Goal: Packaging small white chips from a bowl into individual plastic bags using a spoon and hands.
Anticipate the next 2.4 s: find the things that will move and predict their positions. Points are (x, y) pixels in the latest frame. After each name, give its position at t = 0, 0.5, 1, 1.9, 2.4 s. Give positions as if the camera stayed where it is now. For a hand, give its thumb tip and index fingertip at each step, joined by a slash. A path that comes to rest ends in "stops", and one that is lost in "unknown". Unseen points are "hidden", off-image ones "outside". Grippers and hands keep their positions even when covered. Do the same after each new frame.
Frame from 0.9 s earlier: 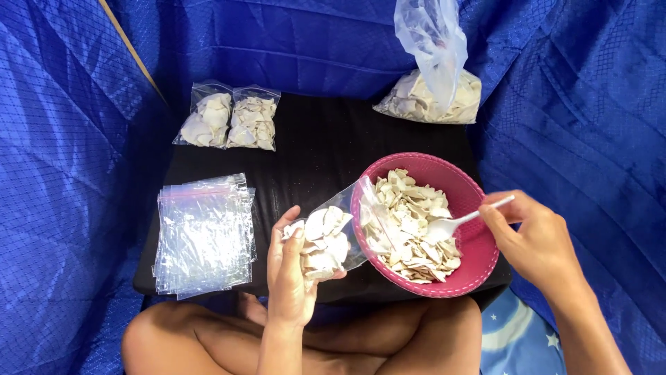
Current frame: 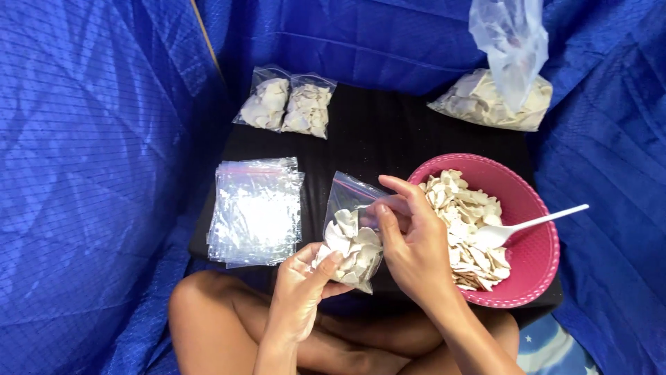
small zip bag partly filled with white chips: (354, 234) (357, 212) (353, 175) (345, 186) (342, 185)
left hand: (336, 257)/(343, 251) (343, 241)/(337, 227) (360, 190)/(353, 196) (352, 198)/(339, 176) (351, 189)/(328, 169)
right hand: (379, 214)/(381, 184) (390, 206)/(398, 177) (372, 195)/(374, 175) (378, 201)/(375, 188) (385, 196)/(379, 182)

